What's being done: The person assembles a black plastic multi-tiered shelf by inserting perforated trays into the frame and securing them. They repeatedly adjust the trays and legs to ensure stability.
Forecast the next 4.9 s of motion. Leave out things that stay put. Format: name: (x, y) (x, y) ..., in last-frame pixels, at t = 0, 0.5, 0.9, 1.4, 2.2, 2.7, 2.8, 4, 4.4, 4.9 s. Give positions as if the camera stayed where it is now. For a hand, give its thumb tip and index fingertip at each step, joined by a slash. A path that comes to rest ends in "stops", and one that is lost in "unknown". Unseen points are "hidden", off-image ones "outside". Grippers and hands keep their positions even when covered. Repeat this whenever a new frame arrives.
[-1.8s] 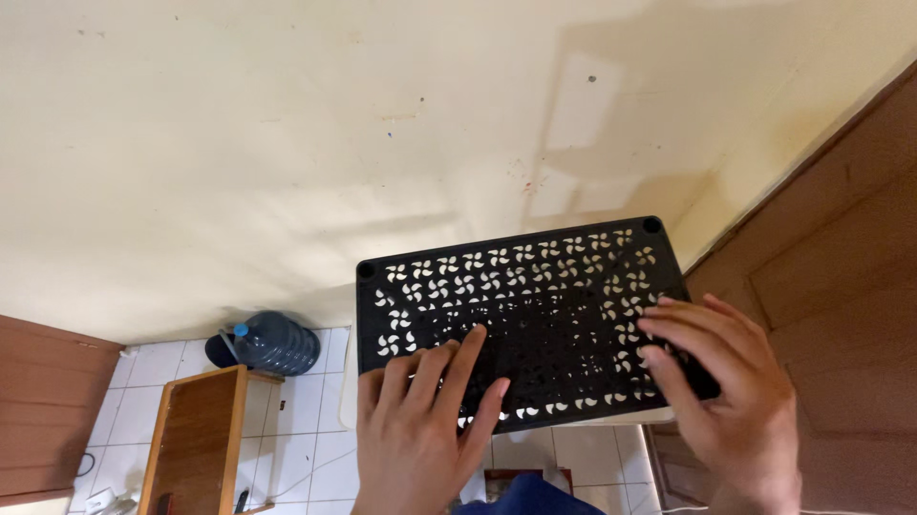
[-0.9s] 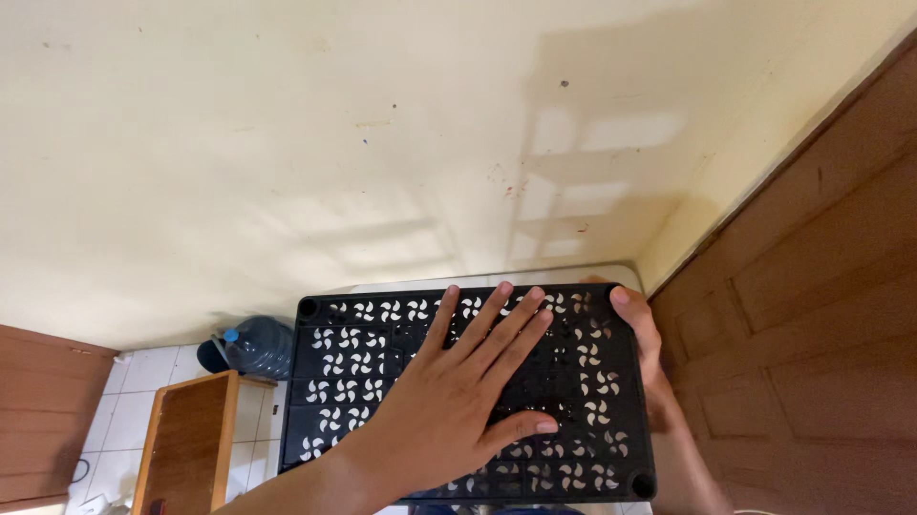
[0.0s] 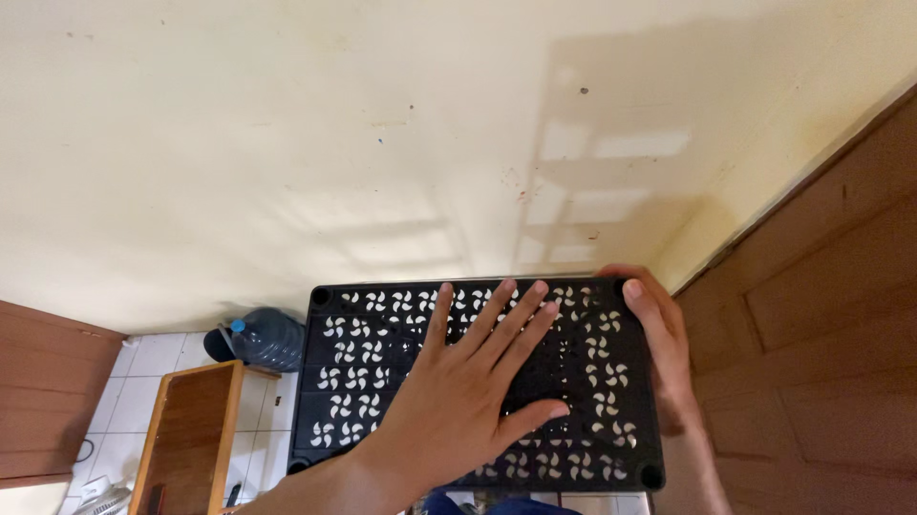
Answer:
black plastic multi-tier shelf rack: (480, 386) (509, 360) (564, 343) (635, 347) (688, 387) (679, 389) (681, 390) (630, 271) (614, 257) (591, 255)
left hand: (565, 411)/(547, 304) (528, 383)/(515, 304) (502, 416)/(481, 335) (566, 419)/(544, 350) (512, 280)/(527, 313) (514, 294)/(516, 335) (512, 283)/(522, 322) (482, 352)/(495, 382) (463, 306)/(466, 349) (451, 286)/(458, 328)
right hand: (630, 282)/(599, 279) (557, 410)/(576, 326) (590, 404)/(596, 321) (590, 404)/(595, 326) (577, 402)/(594, 313) (557, 418)/(567, 314) (567, 412)/(579, 315) (545, 332)/(537, 273) (532, 296)/(529, 244) (555, 292)/(566, 248)

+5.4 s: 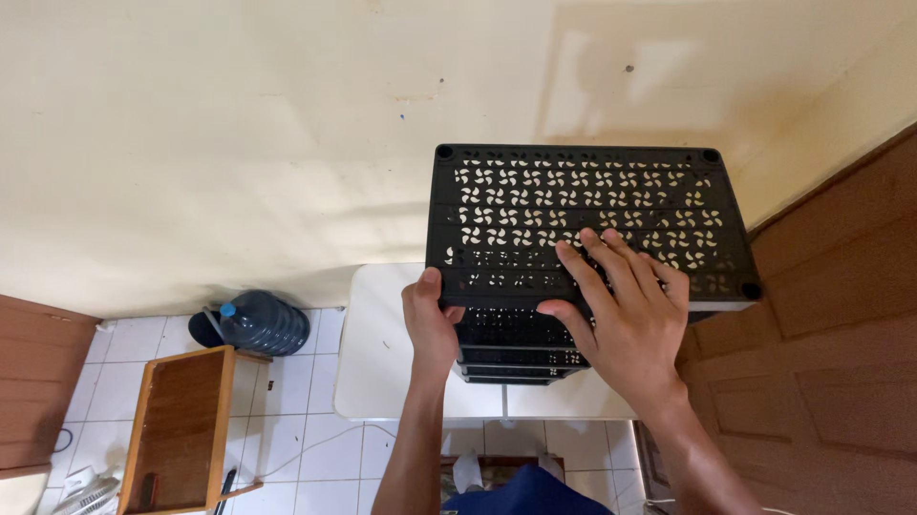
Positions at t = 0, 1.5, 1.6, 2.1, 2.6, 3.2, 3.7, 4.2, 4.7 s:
black plastic multi-tier shelf rack: (580, 250) (555, 228) (555, 231) (537, 227) (535, 233) (502, 245) (467, 266) (449, 271) (439, 263)
left hand: (429, 268)/(439, 308) (443, 273)/(445, 304) (443, 270)/(445, 301) (419, 216)/(417, 257) (421, 265)/(418, 301) (503, 304)/(482, 285) (536, 292)/(529, 254) (511, 299)/(509, 265) (496, 285)/(492, 250)
right hand: (537, 304)/(566, 247) (654, 254)/(660, 273) (654, 254)/(660, 284) (622, 277)/(617, 286) (639, 254)/(640, 285) (678, 279)/(622, 275) (627, 277)/(592, 290) (606, 295)/(572, 305) (541, 313)/(541, 298)

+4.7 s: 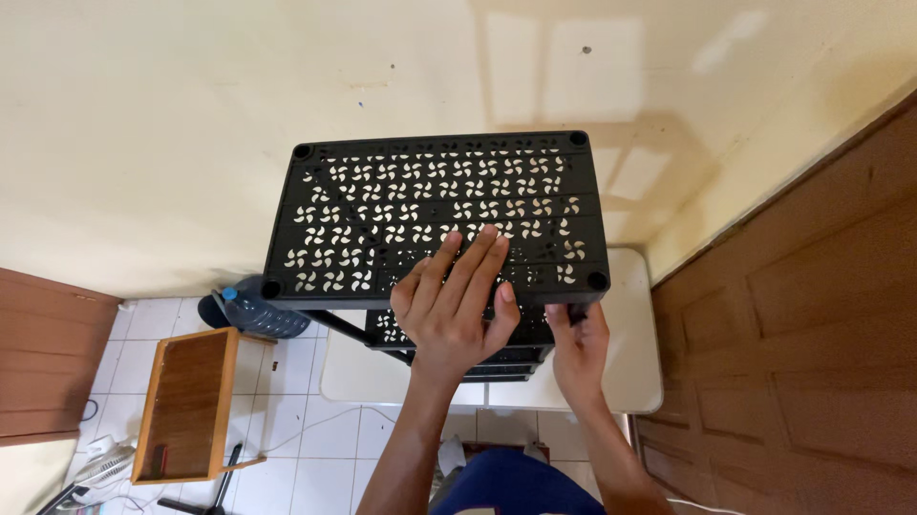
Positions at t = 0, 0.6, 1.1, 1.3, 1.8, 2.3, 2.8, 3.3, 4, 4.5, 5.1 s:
black plastic multi-tier shelf rack: (447, 250) (445, 250) (443, 253) (449, 255) (446, 253) (443, 245) (442, 246) (448, 246) (457, 245) (461, 250) (477, 245)
right hand: (557, 304)/(558, 289) (550, 302)/(558, 306) (552, 292)/(554, 280) (554, 294)/(550, 297) (542, 300)/(541, 306) (549, 292)/(547, 319) (541, 298)/(548, 325) (553, 287)/(547, 308) (554, 297)/(557, 315) (567, 281)/(559, 299) (579, 286)/(576, 300)

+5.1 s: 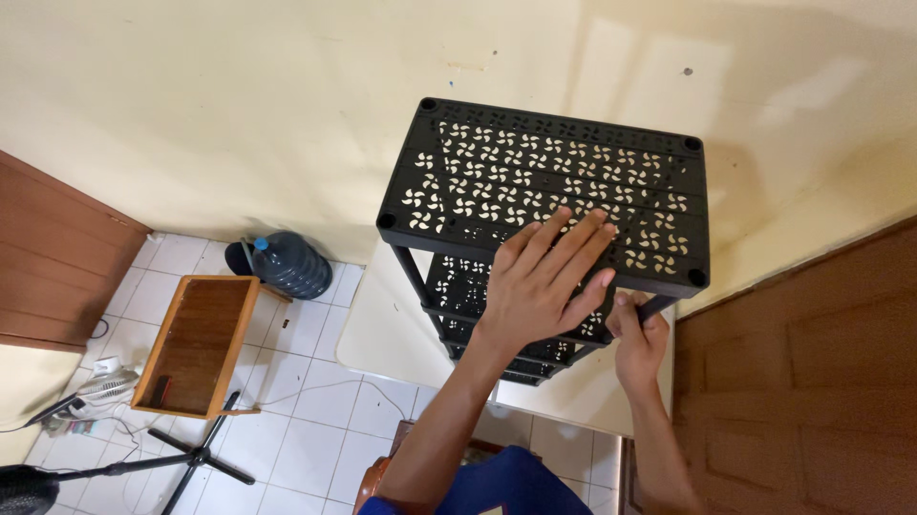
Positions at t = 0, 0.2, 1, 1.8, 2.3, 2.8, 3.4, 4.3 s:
black plastic multi-tier shelf rack: (542, 236) (548, 239) (596, 227) (600, 240) (619, 235) (630, 226) (625, 230) (506, 263)
left hand: (603, 268)/(604, 228) (561, 302)/(558, 279) (478, 282)/(481, 290) (482, 288)/(487, 292) (497, 283)/(497, 293) (505, 273)/(498, 294) (504, 290)/(503, 293) (358, 255)/(368, 246)
right hand: (622, 298)/(617, 311) (623, 311)/(620, 316) (637, 319)/(645, 305) (632, 329)/(639, 317) (648, 321)/(653, 312) (666, 309)/(671, 311) (691, 326)/(703, 311) (676, 338)/(704, 315)

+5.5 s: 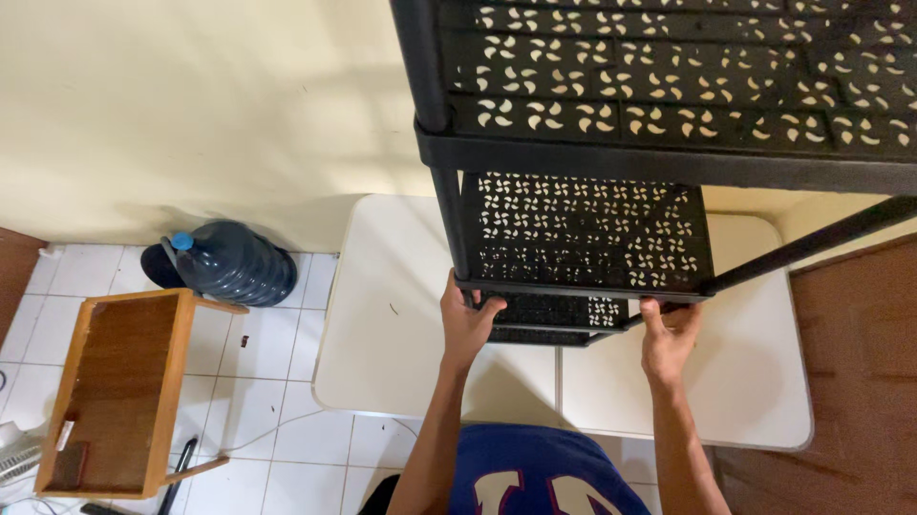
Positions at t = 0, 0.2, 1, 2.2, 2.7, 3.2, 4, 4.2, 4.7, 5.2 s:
black plastic multi-tier shelf rack: (616, 179) (601, 177) (597, 163) (584, 153) (580, 165) (587, 173) (572, 185) (568, 175) (534, 173) (514, 183)
left hand: (509, 294)/(484, 280) (498, 276)/(483, 282) (473, 272)/(468, 286) (465, 276)/(455, 279) (459, 274)/(458, 301) (458, 306)/(421, 273) (430, 236)/(408, 281) (418, 232)/(403, 272) (382, 224)/(366, 269) (365, 225)/(354, 267)
right hand: (644, 297)/(675, 280) (624, 299)/(652, 300) (649, 281)/(652, 282) (679, 289)/(712, 259) (706, 242)/(697, 266) (707, 260)/(716, 264) (693, 256)/(709, 298) (687, 247)/(698, 281) (689, 220)/(682, 262) (657, 250)/(667, 276)

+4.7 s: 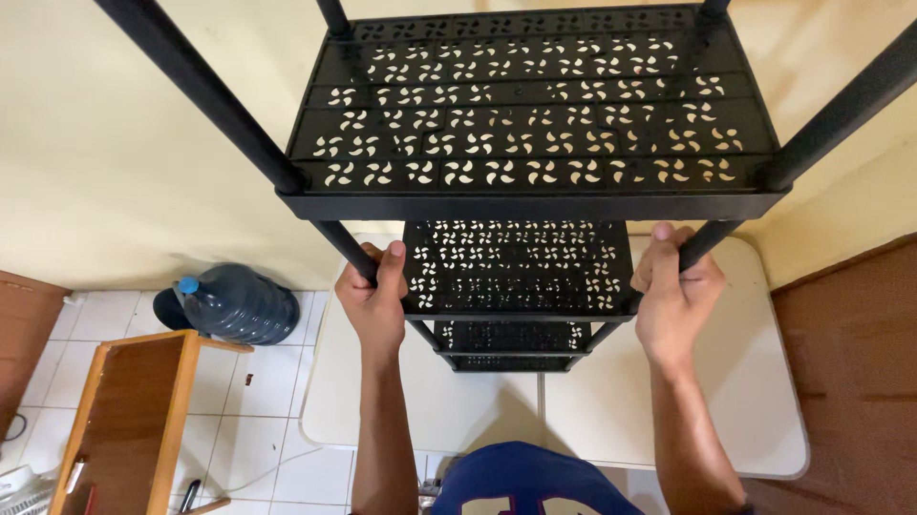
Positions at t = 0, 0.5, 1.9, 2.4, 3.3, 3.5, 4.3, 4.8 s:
black plastic multi-tier shelf rack: (523, 197) (508, 207) (451, 230) (452, 226) (461, 226) (462, 222) (466, 225) (471, 225)
left hand: (398, 245)/(385, 283) (384, 247)/(375, 284) (488, 305)/(479, 279) (488, 305)/(481, 279) (495, 304)/(488, 277) (495, 303)/(488, 276) (497, 305)/(490, 279) (504, 309)/(495, 282)
right hand: (661, 231)/(659, 268) (637, 259)/(650, 282) (569, 291)/(596, 316) (577, 295)/(577, 304) (574, 303)/(601, 323) (618, 315)/(584, 319) (596, 323)/(588, 306) (603, 318)/(600, 296)

